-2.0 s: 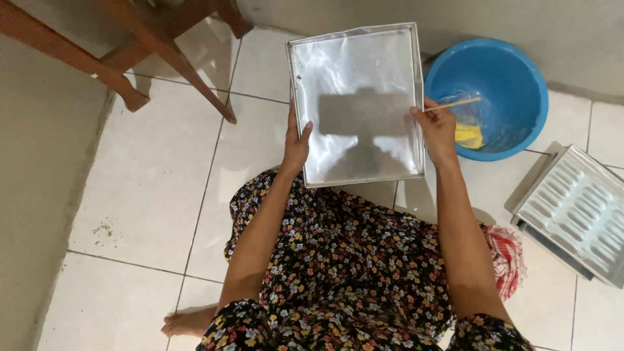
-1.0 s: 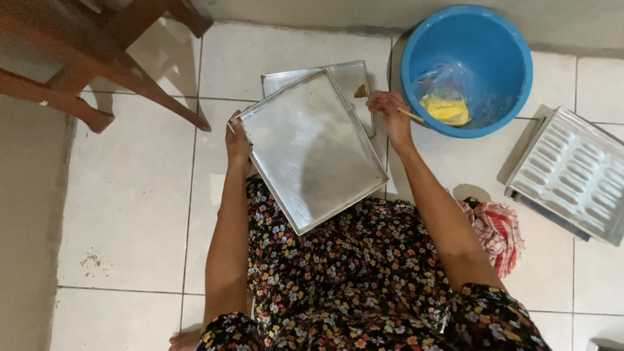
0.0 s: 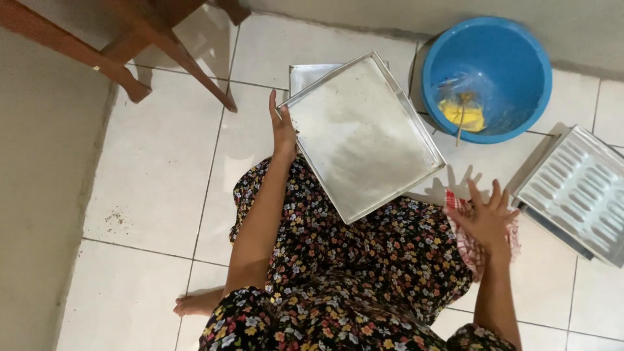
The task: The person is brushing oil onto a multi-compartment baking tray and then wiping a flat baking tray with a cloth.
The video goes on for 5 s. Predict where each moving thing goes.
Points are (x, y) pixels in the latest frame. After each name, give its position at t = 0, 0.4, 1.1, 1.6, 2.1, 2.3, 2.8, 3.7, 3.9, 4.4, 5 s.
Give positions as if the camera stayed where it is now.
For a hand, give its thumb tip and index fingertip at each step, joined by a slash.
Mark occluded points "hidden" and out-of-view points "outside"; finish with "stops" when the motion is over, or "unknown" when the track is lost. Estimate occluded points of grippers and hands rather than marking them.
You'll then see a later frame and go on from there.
flat square metal baking tray: (359, 137) (362, 138) (375, 168) (368, 160) (372, 173) (365, 166) (371, 167) (359, 174) (364, 173) (353, 169) (357, 164)
red and white checked cloth: (478, 234) (482, 236) (353, 171) (356, 189) (356, 169) (353, 190) (350, 182) (379, 152) (355, 155) (386, 140) (370, 135)
left hand: (283, 104)/(273, 91) (278, 110)/(284, 104) (325, 111)/(331, 105) (305, 108)/(313, 102) (322, 117)/(329, 112) (298, 109)/(308, 106) (311, 107)/(319, 107) (296, 120)/(306, 118) (302, 122)/(311, 120) (290, 129)/(299, 124) (289, 141)/(293, 135)
right hand: (447, 212)/(469, 178) (511, 206)/(512, 209) (330, 139)/(330, 126) (322, 168)/(316, 166) (330, 130)/(325, 125) (310, 175)/(305, 173) (319, 149)/(312, 145) (368, 118)/(363, 116) (328, 139)/(324, 126) (356, 120)/(358, 114) (341, 117)/(337, 107)

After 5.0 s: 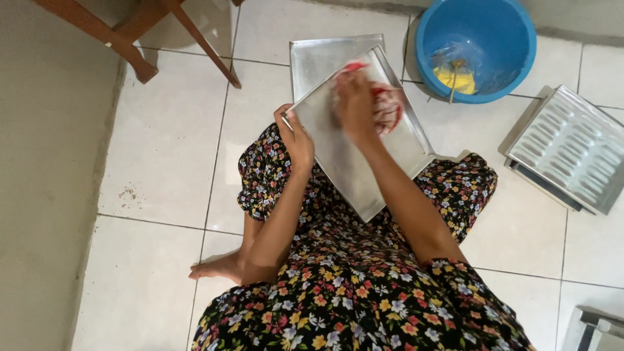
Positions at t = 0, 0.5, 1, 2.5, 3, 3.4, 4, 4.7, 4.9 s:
flat square metal baking tray: (359, 136) (381, 129) (352, 123) (342, 110) (360, 96) (350, 132) (345, 124) (372, 127) (363, 117)
red and white checked cloth: (371, 99) (395, 84) (373, 91) (357, 105) (372, 95) (318, 126) (379, 90) (330, 119) (329, 152)
left hand: (289, 113)/(294, 107) (299, 138)/(307, 132) (292, 97)/(284, 74) (270, 102)/(260, 86) (290, 105)/(257, 83) (294, 99)/(288, 82) (282, 107)/(274, 92) (292, 94)/(296, 78) (282, 92)/(285, 76)
right hand: (343, 87)/(338, 77) (374, 61)/(372, 58) (342, 76)/(346, 60) (368, 78)/(373, 57) (365, 97)/(368, 69) (301, 120)/(298, 106) (374, 76)/(375, 53) (307, 108)/(302, 99) (303, 137)/(299, 134)

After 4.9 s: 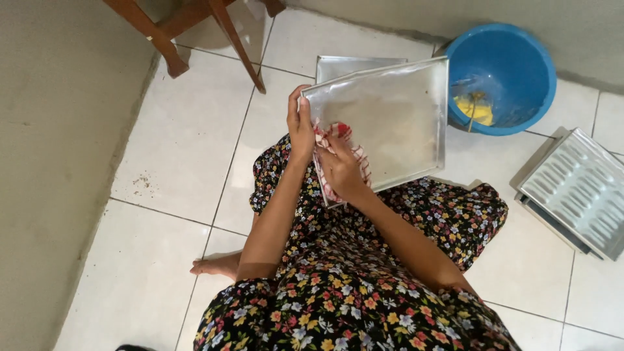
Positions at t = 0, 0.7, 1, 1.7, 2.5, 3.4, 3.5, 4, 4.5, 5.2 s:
flat square metal baking tray: (379, 131) (376, 143) (381, 139) (385, 145) (377, 140) (348, 104) (352, 101) (352, 85) (373, 73) (358, 90)
red and white checked cloth: (342, 162) (345, 137) (391, 109) (368, 129) (377, 112) (347, 161) (353, 166) (353, 152) (373, 128) (347, 156)
left hand: (306, 99)/(310, 84) (322, 114)/(318, 100) (329, 125)/(324, 111) (327, 118)/(337, 96) (314, 99)/(324, 95) (287, 73)/(298, 70) (288, 69)/(294, 62) (313, 91)/(301, 77) (299, 87)/(311, 58) (308, 98)/(310, 93)
right hand: (319, 145)/(315, 141) (327, 118)/(325, 110) (398, 82)/(404, 76) (347, 115)/(352, 103) (362, 92)/(363, 87) (318, 170)/(320, 142) (332, 175)/(327, 150) (337, 169)/(330, 143) (352, 128)/(349, 121) (323, 157)/(329, 139)

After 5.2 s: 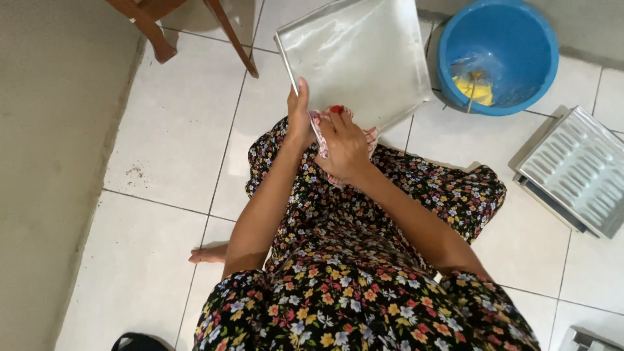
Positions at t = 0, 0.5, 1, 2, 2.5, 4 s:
flat square metal baking tray: (353, 73) (343, 84) (364, 77) (360, 103) (370, 130) (339, 77)
red and white checked cloth: (341, 142) (368, 136) (344, 135) (344, 142) (391, 91) (346, 137)
left hand: (300, 81)/(302, 77) (294, 66)/(290, 71) (307, 88)/(306, 81) (303, 70)/(295, 65) (318, 96)/(322, 87) (289, 45)/(285, 38)
right hand: (317, 144)/(323, 125) (346, 144)/(343, 134) (325, 137)/(325, 119) (327, 128)/(324, 126) (391, 73)/(384, 65) (323, 168)/(328, 135)

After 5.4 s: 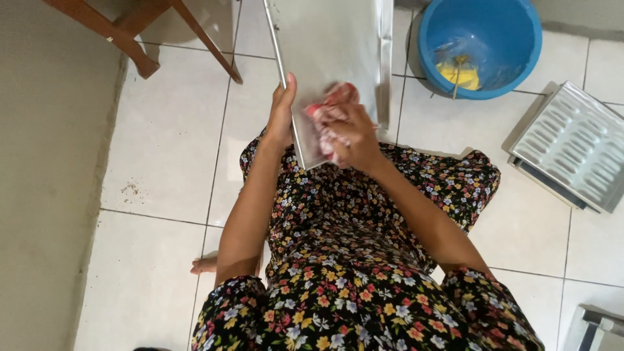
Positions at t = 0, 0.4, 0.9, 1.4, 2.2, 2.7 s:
flat square metal baking tray: (330, 70) (374, 97) (363, 86) (378, 124) (368, 92) (354, 68)
red and white checked cloth: (335, 121) (352, 95) (344, 104) (362, 96) (375, 98) (360, 126)
left hand: (291, 77)/(286, 84) (328, 99)/(334, 105) (328, 92)/(325, 93) (337, 121)/(345, 130) (330, 102)/(327, 100) (279, 84)/(307, 64)
right hand: (329, 132)/(325, 114) (334, 107)/(333, 82) (325, 118)/(322, 99) (344, 103)/(345, 83) (351, 109)/(358, 88) (341, 148)/(348, 133)

